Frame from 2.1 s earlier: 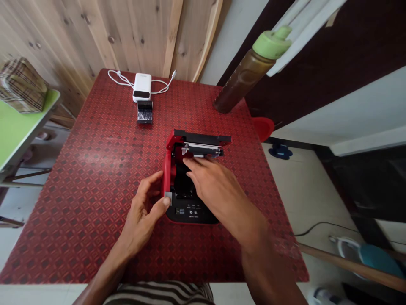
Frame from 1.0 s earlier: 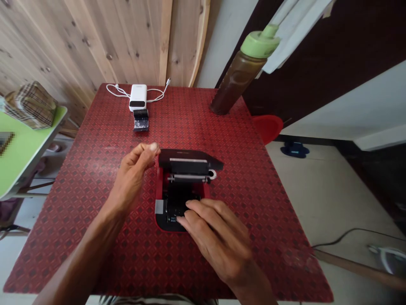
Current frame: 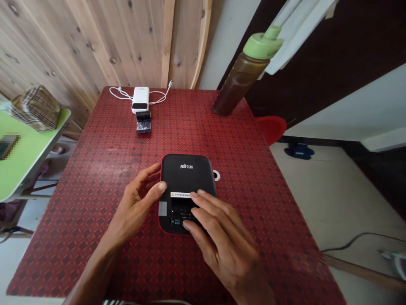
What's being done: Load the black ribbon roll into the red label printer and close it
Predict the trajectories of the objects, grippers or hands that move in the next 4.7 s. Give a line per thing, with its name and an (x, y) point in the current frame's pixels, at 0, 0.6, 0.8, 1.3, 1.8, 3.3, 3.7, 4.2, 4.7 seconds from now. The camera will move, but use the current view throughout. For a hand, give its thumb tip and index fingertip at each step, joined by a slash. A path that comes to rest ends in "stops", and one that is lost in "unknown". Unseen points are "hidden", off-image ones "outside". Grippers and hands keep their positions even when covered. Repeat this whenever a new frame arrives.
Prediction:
black ribbon roll with white core: hidden hidden hidden hidden hidden (183, 179) (183, 177) (187, 185) (261, 206)
left hand: (168, 180)/(166, 165) (167, 200)/(163, 177) (167, 200)/(163, 177) (160, 199)/(162, 177) (166, 200)/(164, 177) (164, 202)/(163, 179) (165, 202)/(162, 179) (165, 202)/(163, 179) (161, 201)/(159, 178)
right hand: (192, 217)/(191, 215) (203, 234)/(214, 214) (203, 231)/(210, 213) (202, 231)/(210, 213) (202, 231)/(209, 213) (181, 172)/(171, 169) (182, 176)/(173, 170) (183, 185)/(176, 182) (248, 206)/(255, 201)

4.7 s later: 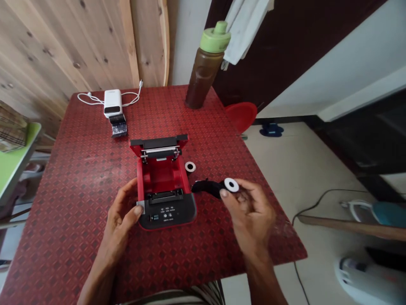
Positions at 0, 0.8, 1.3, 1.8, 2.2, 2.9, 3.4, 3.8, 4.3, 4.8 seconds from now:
black ribbon roll with white core: (228, 187) (201, 208) stops
black ribbon roll with white core: (190, 168) (190, 168) (218, 166) (169, 200) (163, 183) (159, 179) (159, 178) (152, 188) (156, 188) hidden
left hand: (140, 202)/(139, 180) (139, 200)/(138, 181) (142, 200)/(141, 179) (142, 201)/(142, 181) (143, 202)/(143, 183) (142, 203)/(142, 183) (142, 202)/(142, 183) (142, 203)/(143, 183) (119, 150)/(136, 144) (146, 188)/(139, 168)
right hand: (219, 190)/(225, 184) (205, 183)/(203, 174) (209, 172)/(209, 162) (172, 216)/(164, 196) (166, 199)/(166, 180) (171, 181)/(161, 181) (166, 174)/(159, 180) (169, 198)/(153, 200) (174, 198)/(162, 204) (174, 205)/(166, 207)

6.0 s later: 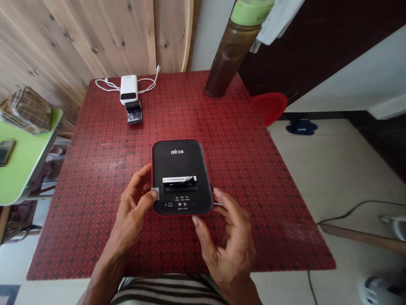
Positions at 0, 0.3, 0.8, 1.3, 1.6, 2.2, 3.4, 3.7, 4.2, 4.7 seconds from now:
black ribbon roll with white core: (215, 203) (215, 203) (215, 203) (215, 203) (215, 203) (215, 203) (218, 200) (232, 204) (193, 198) (167, 171)
black ribbon roll with white core: hidden (176, 176) (176, 176) (172, 166) (172, 166) (240, 144) (204, 153) stops
right hand: (197, 214)/(223, 192) (197, 214)/(219, 190) (195, 177)/(181, 173) (173, 167)/(168, 170) (177, 166)/(171, 169) (234, 144)/(246, 141) (214, 207)/(216, 189) (217, 200)/(220, 192) (200, 197)/(190, 180) (181, 173)/(174, 175)

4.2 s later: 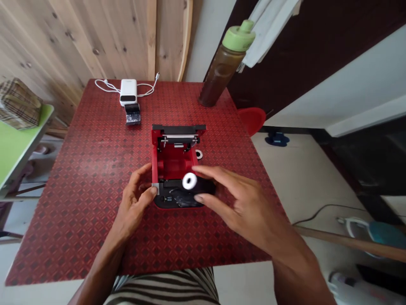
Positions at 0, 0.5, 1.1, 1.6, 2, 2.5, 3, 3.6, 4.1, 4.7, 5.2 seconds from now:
black ribbon roll with white core: (197, 184) (172, 168) (171, 167) (171, 168) (171, 169) (173, 172) hidden hidden hidden hidden (176, 169)
left hand: (157, 184)/(153, 166) (157, 184)/(155, 166) (157, 185)/(155, 166) (158, 184)/(155, 167) (158, 183)/(155, 166) (142, 124)/(153, 130) (162, 168)/(153, 151) (164, 170)/(158, 155) (155, 185)/(154, 167) stops
right hand: (197, 191)/(190, 175) (179, 171)/(171, 173) (177, 166)/(171, 171) (183, 169)/(170, 178) (176, 173)/(174, 186) (190, 183)/(183, 194) (191, 190)/(183, 194) (187, 191)/(182, 191) (201, 211)/(201, 195) (185, 206)/(193, 190) (207, 202)/(210, 184)

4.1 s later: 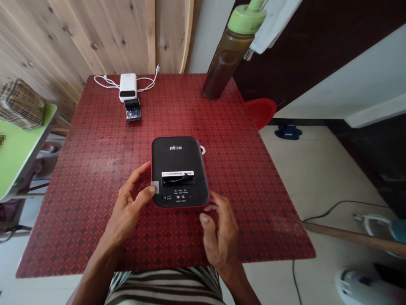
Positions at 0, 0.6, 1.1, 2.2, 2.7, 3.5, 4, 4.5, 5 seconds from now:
black ribbon roll with white core: hidden hidden (176, 167) (176, 166) (218, 187) (211, 199) stops
black ribbon roll with white core: (202, 151) (202, 151) (202, 151) (202, 151) (202, 151) (202, 151) (203, 152) (261, 207) (174, 163)
right hand: (203, 210)/(204, 193) (186, 205)/(194, 188) (209, 201)/(213, 182) (178, 163)/(174, 166) (213, 190)/(217, 185) (218, 202)/(217, 181) (196, 155)/(195, 149) (236, 208)/(223, 178) (182, 164)/(174, 167)

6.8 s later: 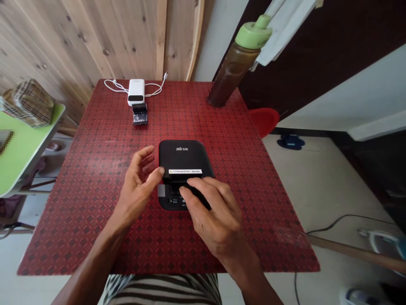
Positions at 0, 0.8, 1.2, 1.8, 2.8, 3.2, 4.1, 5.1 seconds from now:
black ribbon roll with white core: hidden hidden hidden hidden (178, 167) (180, 162) (191, 165) (210, 160)
left hand: (164, 165)/(156, 152) (166, 172)/(161, 157) (164, 184)/(161, 163) (164, 182)/(161, 163) (174, 199)/(162, 162) stops
right hand: (191, 191)/(179, 191) (189, 191)/(180, 185) (209, 199)/(205, 190) (210, 201)/(214, 183) (186, 170)/(178, 174) (183, 161)/(173, 159) (193, 168)/(188, 165) (203, 166)/(202, 155)

